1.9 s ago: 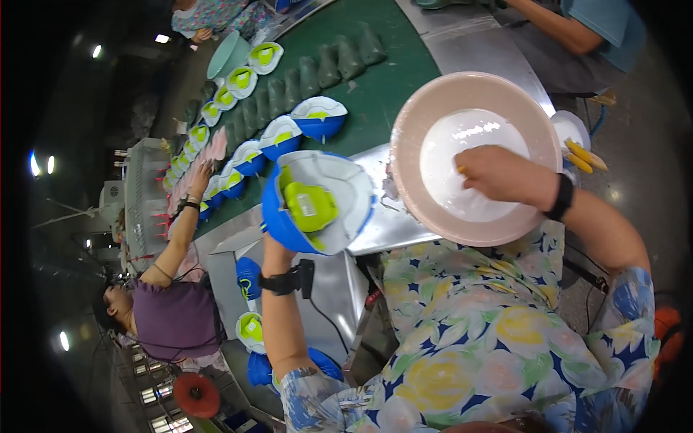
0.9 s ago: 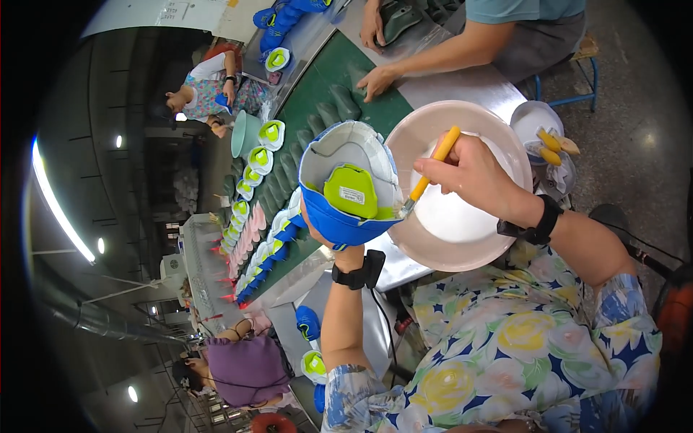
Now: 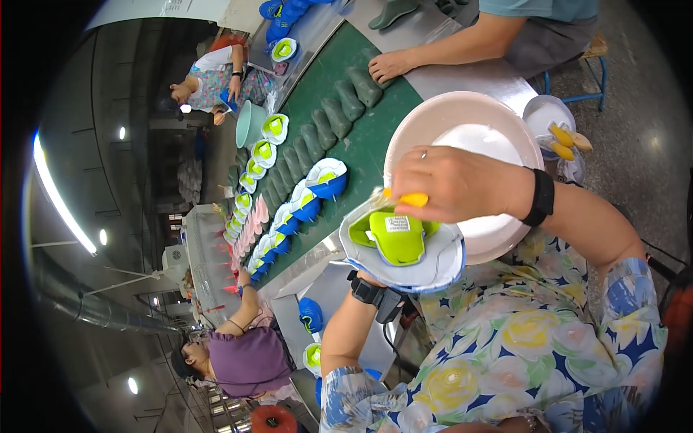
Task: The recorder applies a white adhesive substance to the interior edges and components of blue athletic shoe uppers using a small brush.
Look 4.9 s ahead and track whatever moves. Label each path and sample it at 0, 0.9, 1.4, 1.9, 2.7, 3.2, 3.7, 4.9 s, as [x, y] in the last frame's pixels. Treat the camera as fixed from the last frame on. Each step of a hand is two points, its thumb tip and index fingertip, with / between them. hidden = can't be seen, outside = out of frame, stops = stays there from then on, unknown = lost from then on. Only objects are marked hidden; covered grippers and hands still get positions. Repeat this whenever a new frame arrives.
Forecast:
yellow-handled glue brush: [396, 197] [431, 208] [428, 159] [495, 194] [486, 202] [481, 206] [491, 197] [402, 164]
blue shoe upper with green lining: [402, 240] [374, 235] [356, 219] [339, 161] [330, 185] stops
blue shoe upper with green lining: hidden hidden hidden hidden hidden hidden [366, 258] [384, 225]
left hand: [369, 214]/[397, 199] [348, 215]/[360, 193] [337, 211]/[345, 192] [359, 173]/[338, 165] [350, 337]/[336, 330] [340, 311]/[331, 302] [356, 292]/[352, 273] [352, 217]/[356, 193]
right hand: [403, 211]/[407, 195] [448, 212]/[434, 206] [423, 161]/[439, 151] [496, 190]/[502, 184] [489, 198]/[496, 191] [478, 210]/[490, 203] [491, 195]/[499, 189] [403, 171]/[417, 155]

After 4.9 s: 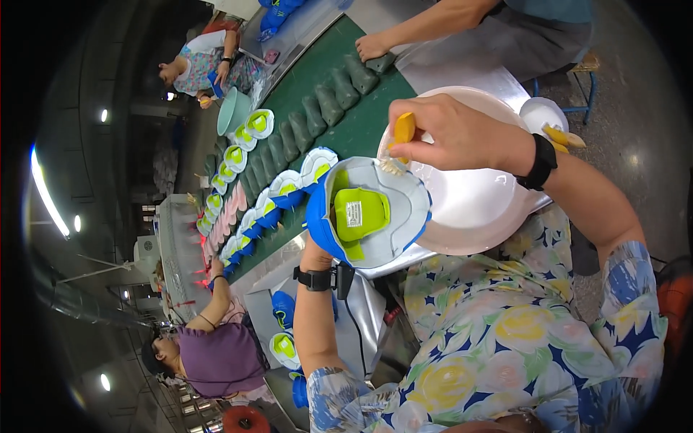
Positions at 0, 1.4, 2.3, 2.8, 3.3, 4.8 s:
yellow-handled glue brush: [400, 142] [403, 177] [432, 168] [432, 159] [473, 158] [443, 147]
blue shoe upper with green lining: [368, 212] [399, 234] [375, 222] [353, 189] [348, 151] [315, 175]
left hand: [337, 201]/[341, 178] [369, 204]/[392, 189] [341, 202]/[354, 183] [329, 193]/[325, 179] [336, 177]/[323, 168] [292, 257]/[296, 242]
right hand: [400, 149]/[415, 135] [406, 193]/[411, 173] [434, 183]/[441, 169] [429, 159]/[444, 153] [474, 154]/[480, 150] [443, 153]/[449, 142]

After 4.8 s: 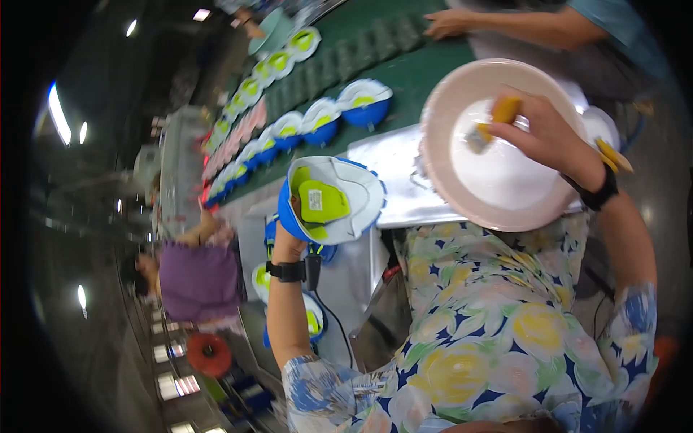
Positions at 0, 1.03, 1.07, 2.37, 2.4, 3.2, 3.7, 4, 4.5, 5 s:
yellow-handled glue brush: [493, 122] [481, 127] [484, 125] [488, 154] [489, 142] [519, 155] [532, 157] [514, 118] [501, 136] [520, 85]
blue shoe upper with green lining: [330, 200] [406, 109] [402, 109] [414, 168] [415, 169] [363, 92] [353, 94] stops
blue shoe upper with green lining: [323, 249] [323, 249] [323, 249] [323, 249] [323, 249] [323, 249] [323, 249] [315, 234] [331, 185] [450, 126]
left hand: [296, 192]/[304, 177] [372, 121]/[345, 98] [368, 119]/[343, 96] [360, 140]/[377, 122] [361, 140]/[380, 122] [358, 110]/[358, 102] [288, 207]/[283, 192] [321, 242]/[313, 226] [308, 190]/[303, 172] [370, 113]/[381, 93]
right hand: [491, 128]/[500, 120] [476, 118]/[483, 130] [480, 116]/[488, 126] [487, 165]/[492, 156] [487, 160]/[492, 149] [518, 150]/[529, 150] [538, 140]/[541, 141] [510, 116]/[517, 117] [499, 147]/[500, 134] [514, 88]/[524, 85]

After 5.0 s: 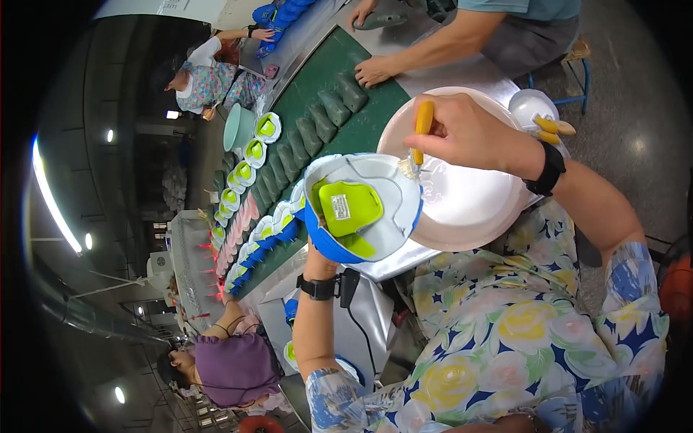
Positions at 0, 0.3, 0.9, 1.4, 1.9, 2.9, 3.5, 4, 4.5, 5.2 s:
yellow-handled glue brush: [419, 137] [424, 153] [424, 151] [415, 168] [429, 206] [479, 176] [509, 150] [491, 167] [438, 188] [415, 124]
blue shoe upper with green lining: [363, 208] [362, 185] hidden hidden [374, 226] [332, 163] [328, 157] stops
blue shoe upper with green lining: [317, 369] [317, 369] [317, 369] [317, 369] [317, 369] [317, 369] [317, 369] [329, 321] [342, 257] [363, 216]
right hand: [413, 144]/[425, 134] [417, 146]/[432, 147] [427, 160]/[429, 145] [413, 178]/[422, 164] [439, 214]/[431, 206] [480, 171]/[486, 168] [518, 129]/[516, 130] [493, 152]/[495, 152] [439, 191]/[442, 180] [417, 134]/[424, 119]

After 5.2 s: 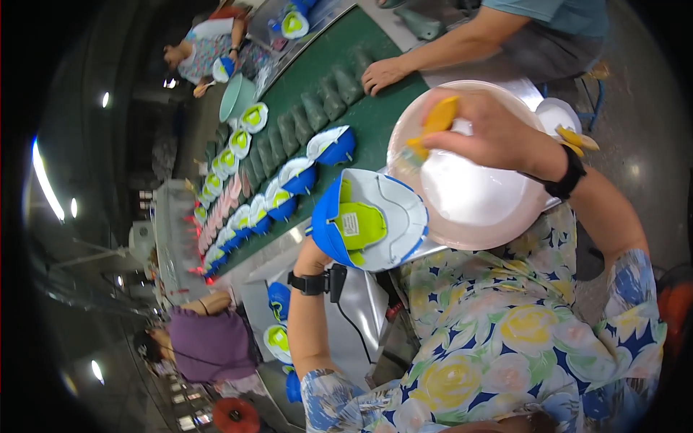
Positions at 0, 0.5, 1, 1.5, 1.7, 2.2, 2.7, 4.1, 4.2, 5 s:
yellow-handled glue brush: [429, 132] [461, 125] [459, 160] [453, 169] [434, 174] [446, 160] [474, 153] [518, 166] [525, 161] [525, 140]
blue shoe upper with green lining: [368, 220] [391, 171] [408, 154] [439, 210] [443, 212] [455, 199] [450, 197] [343, 137] [338, 143] [335, 147]
blue shoe upper with green lining: [312, 398] [312, 398] [312, 398] [312, 398] [312, 398] [312, 398] [312, 398] [312, 398] [312, 398] [329, 398]
left hand: [331, 218]/[338, 196] [365, 192]/[354, 167] [356, 180]/[328, 165] [389, 196]/[420, 189] [401, 198]/[431, 192] [404, 188]/[436, 182] [379, 187]/[401, 174] [350, 157]/[340, 151] [338, 173]/[326, 166] [328, 394]/[336, 400]
right hand: [429, 142]/[438, 128] [454, 126]/[468, 126] [454, 153]/[463, 160] [454, 187]/[457, 167] [440, 190]/[445, 175] [451, 169]/[455, 150] [473, 157]/[477, 147] [523, 155]/[528, 156] [530, 147]/[532, 150] [533, 118]/[534, 124]

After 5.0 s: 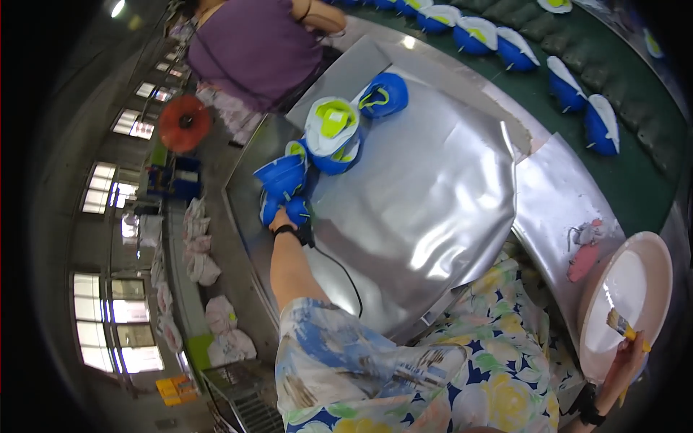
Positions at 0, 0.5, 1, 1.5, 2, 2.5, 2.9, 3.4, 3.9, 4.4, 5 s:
yellow-handled glue brush: [627, 330] [623, 337] [631, 299] [620, 307] [659, 314] [667, 316] [650, 314] [662, 333] [658, 316] [640, 334] [654, 312]
blue shoe upper with green lining: [284, 208] [427, 147] [612, 187] [592, 234] [651, 274] [670, 320] hidden [652, 322] [638, 333] [653, 336] [661, 252]
left hand: [285, 201]/[281, 210] [436, 158]/[426, 141] [500, 144]/[516, 137] [496, 191]/[504, 185] [575, 166]/[580, 153] [641, 215]/[644, 198] [635, 225]/[648, 184] [631, 224]/[630, 238] [626, 237]/[625, 250] [642, 238]/[641, 231] [621, 176]/[620, 165]
right hand: [641, 337]/[636, 337] [637, 344]/[633, 342] [633, 300]/[633, 298] [618, 307]/[623, 308] [656, 316]/[660, 317] [667, 314]/[666, 316] [658, 313]/[650, 312] [656, 335]/[664, 332] [658, 316]/[659, 316] [636, 338]/[643, 335] [653, 313]/[652, 317]

